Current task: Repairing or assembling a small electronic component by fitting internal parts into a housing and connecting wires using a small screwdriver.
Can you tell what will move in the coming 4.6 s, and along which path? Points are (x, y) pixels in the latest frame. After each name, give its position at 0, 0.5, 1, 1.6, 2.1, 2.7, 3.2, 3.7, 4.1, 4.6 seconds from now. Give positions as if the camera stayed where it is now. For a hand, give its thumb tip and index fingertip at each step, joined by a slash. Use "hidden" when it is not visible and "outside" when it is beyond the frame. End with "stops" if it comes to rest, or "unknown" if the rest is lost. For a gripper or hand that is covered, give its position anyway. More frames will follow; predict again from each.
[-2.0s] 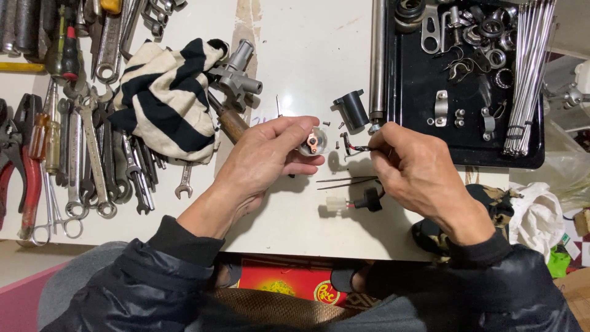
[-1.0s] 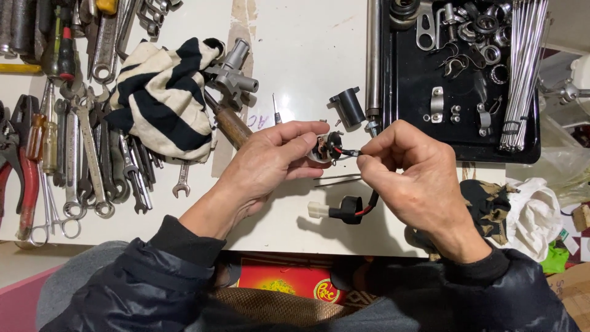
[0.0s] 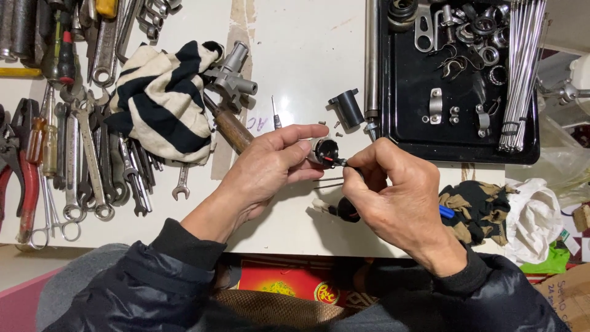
white-grey plastic switch housing: (319, 151) (317, 152) (317, 150) (315, 151) (321, 155) (325, 156) (327, 159) (329, 152) (329, 155) (334, 154)
black contact plate with wire harness, cap and connector: (348, 186) (347, 187) (345, 186) (337, 191) (341, 196) (336, 195) (338, 198) (341, 195) (337, 199) (344, 197)
left hand: (309, 144)/(329, 132) (310, 161)/(330, 133) (313, 162)/(331, 133) (322, 154)/(329, 140) (326, 156)/(333, 145) (327, 160)/(338, 146) (329, 162)/(341, 149) (323, 157)/(330, 134) (324, 165)/(332, 146) (327, 168)/(333, 141)
right hand: (353, 170)/(356, 177) (354, 170)/(356, 175) (352, 169)/(355, 173) (336, 178)/(339, 178) (337, 163)/(331, 154) (339, 162)/(334, 146) (340, 163)/(335, 148) (342, 168)/(340, 145) (336, 170)/(338, 149) (341, 164)/(344, 140)

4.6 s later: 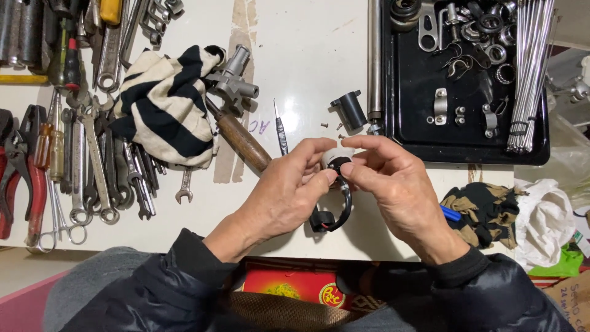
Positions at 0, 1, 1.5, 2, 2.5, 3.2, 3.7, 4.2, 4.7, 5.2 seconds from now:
white-grey plastic switch housing: (336, 158) (335, 168) (335, 160) (336, 160) (337, 157) (339, 160) (337, 172) (333, 174) (336, 175) (340, 176)
black contact plate with wire harness, cap and connector: (347, 201) (346, 210) (342, 202) (359, 196) (353, 197) (344, 199) (349, 215) (344, 218) (352, 221) (346, 221)
left hand: (329, 172)/(335, 145) (332, 175)/(337, 155) (332, 166)/(339, 150) (333, 162)/(341, 153) (331, 163)/(341, 141) (335, 172)/(344, 140) (334, 186)/(342, 161) (328, 183)/(341, 167) (331, 187)/(340, 165) (326, 189)/(340, 172)
right hand: (343, 168)/(346, 143) (338, 173)/(340, 156) (346, 161)/(341, 151) (360, 174)/(341, 150) (349, 169)/(344, 147) (350, 174)/(347, 150) (345, 181)/(340, 163) (340, 182)/(343, 170) (340, 183)/(337, 167) (342, 185)/(347, 168)

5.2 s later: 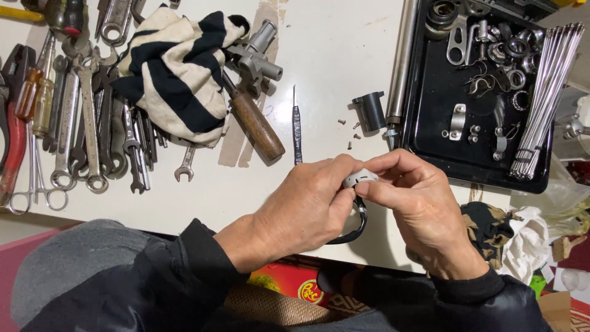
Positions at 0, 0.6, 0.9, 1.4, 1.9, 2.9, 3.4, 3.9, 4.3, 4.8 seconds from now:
white-grey plastic switch housing: (360, 177) (361, 177) (360, 175) (359, 177) (360, 174) (372, 170) (376, 167) (376, 168) (366, 160) (366, 160)
black contact plate with wire harness, cap and connector: (360, 224) (359, 220) (358, 214) (354, 215) (354, 213) (364, 213) (396, 225) (425, 216) (370, 188) (345, 194)
left hand: (347, 189)/(363, 173) (350, 187)/(368, 179) (349, 187)/(368, 172) (342, 189)/(358, 173) (347, 185)/(366, 157) (352, 184)/(372, 157) (366, 186)/(383, 146) (375, 191)/(377, 150) (365, 175)/(373, 148) (359, 174)/(371, 146)
right hand: (359, 186)/(366, 169) (361, 184)/(371, 172) (362, 186)/(367, 170) (356, 188)/(363, 173) (361, 185)/(367, 169) (377, 181)/(380, 158) (392, 167)/(375, 148) (389, 162)/(368, 152) (387, 158)/(382, 158) (384, 169)/(372, 148)

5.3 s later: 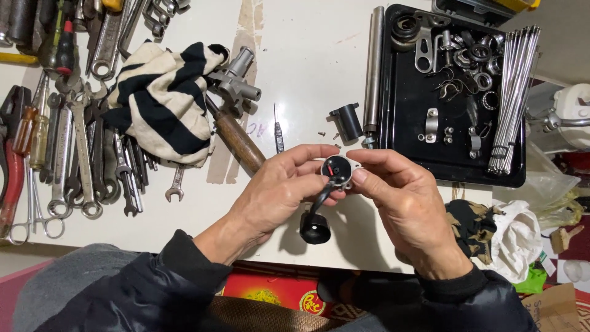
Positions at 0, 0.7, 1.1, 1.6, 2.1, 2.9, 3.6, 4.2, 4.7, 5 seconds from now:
white-grey plastic switch housing: (338, 171) (341, 168) (340, 169) (335, 166) (333, 170) (334, 163) (330, 167) (321, 153) stops
black contact plate with wire harness, cap and connector: (318, 200) (302, 200) (306, 203) (329, 203) (323, 215) (331, 216) (376, 161) (367, 147) (361, 138) (341, 115)
left hand: (328, 183)/(344, 155) (326, 168)/(343, 152) (329, 171)/(342, 158) (332, 173)/(339, 153) (333, 175)/(339, 160) (327, 172)/(336, 155) (324, 165)/(328, 162) (313, 155)/(319, 135) (314, 155)/(313, 144) (315, 154)/(313, 147)
right hand: (355, 175)/(350, 155) (351, 180)/(350, 155) (352, 179)/(352, 155) (338, 189)/(344, 152) (337, 192)/(342, 164) (341, 186)/(340, 150) (366, 214)/(343, 151) (355, 183)/(335, 162) (367, 161)/(342, 154) (361, 163)/(331, 165)

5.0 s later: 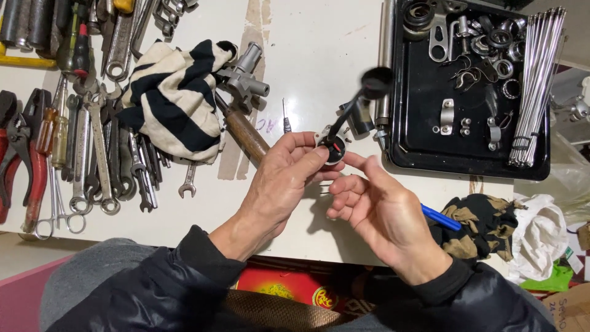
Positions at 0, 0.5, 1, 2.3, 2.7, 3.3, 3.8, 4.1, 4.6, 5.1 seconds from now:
white-grey plastic switch housing: (330, 147) (338, 151) (343, 158) (351, 159) (347, 158) (343, 162) (337, 163) (342, 158) (351, 166) (349, 162)
black contact plate with wire harness, cap and connector: (351, 108) (361, 111) (380, 129) (400, 160) (406, 153) (404, 138) (394, 137) (400, 131) (399, 134) (399, 125)
left hand: (325, 149)/(323, 142) (335, 159)/(331, 135) (347, 173)/(344, 143) (349, 174)/(350, 145) (347, 171)/(351, 140) (353, 175)/(349, 143) (351, 170)/(349, 145) (353, 165)/(353, 140) (355, 174)/(361, 149) (352, 167)/(361, 143)
right hand: (372, 157)/(342, 159) (352, 165)/(341, 149) (356, 167)/(343, 160) (370, 169)/(360, 140) (362, 171)/(357, 143) (370, 168)/(367, 158) (364, 169)/(358, 162) (369, 166)/(364, 156) (376, 160)/(372, 158) (378, 159)/(368, 148)

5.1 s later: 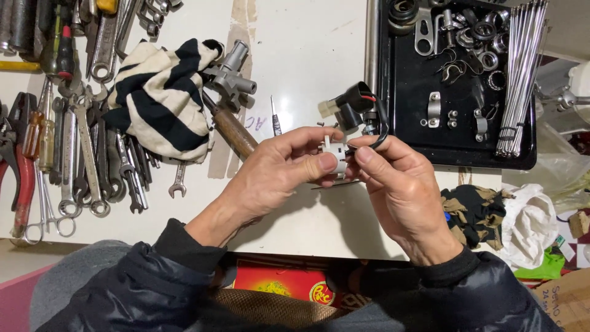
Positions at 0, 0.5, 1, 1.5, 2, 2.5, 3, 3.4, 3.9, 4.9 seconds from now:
white-grey plastic switch housing: (334, 156) (333, 157) (344, 164) (347, 170) (333, 172) (323, 159) (261, 89) (260, 93) (280, 113) (278, 111)
black contact plate with wire harness, cap and connector: (381, 118) (373, 129) (359, 138) (355, 143) (348, 131) (327, 111) (216, 53) (211, 59) (250, 89) hidden
left hand: (336, 161)/(345, 137) (329, 150)/(335, 138) (331, 147)/(341, 152) (336, 154)/(346, 153) (336, 185)/(342, 148) (332, 180)/(335, 138) (250, 79)/(250, 84) (246, 77)/(250, 91) (270, 90)/(284, 103) (264, 85)/(281, 92)
right hand: (362, 152)/(353, 142) (356, 154)/(348, 139) (356, 151)/(350, 158) (355, 155)/(352, 163) (349, 156)/(345, 164) (368, 144)/(360, 132) (350, 151)/(348, 137) (336, 178)/(339, 175) (374, 140)/(372, 119) (368, 131)/(370, 124)

